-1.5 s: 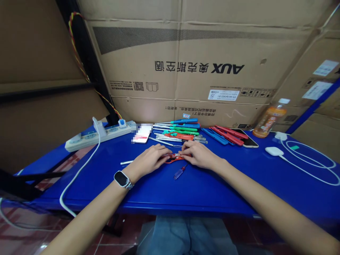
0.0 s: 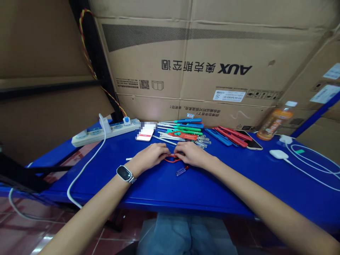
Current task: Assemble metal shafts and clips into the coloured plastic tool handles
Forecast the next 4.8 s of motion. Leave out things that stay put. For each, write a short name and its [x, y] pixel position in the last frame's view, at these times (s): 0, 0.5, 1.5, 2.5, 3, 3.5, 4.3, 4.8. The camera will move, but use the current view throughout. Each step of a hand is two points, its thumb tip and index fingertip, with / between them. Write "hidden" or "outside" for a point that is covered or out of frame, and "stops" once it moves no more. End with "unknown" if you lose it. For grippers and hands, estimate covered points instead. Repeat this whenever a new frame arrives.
right hand: [177, 154]/[175, 156] [180, 159]/[180, 163] [177, 155]/[175, 153] [178, 156]/[177, 155] [178, 155]/[176, 157] [180, 156]/[176, 157] [180, 155]/[177, 156] [182, 156]/[178, 157]

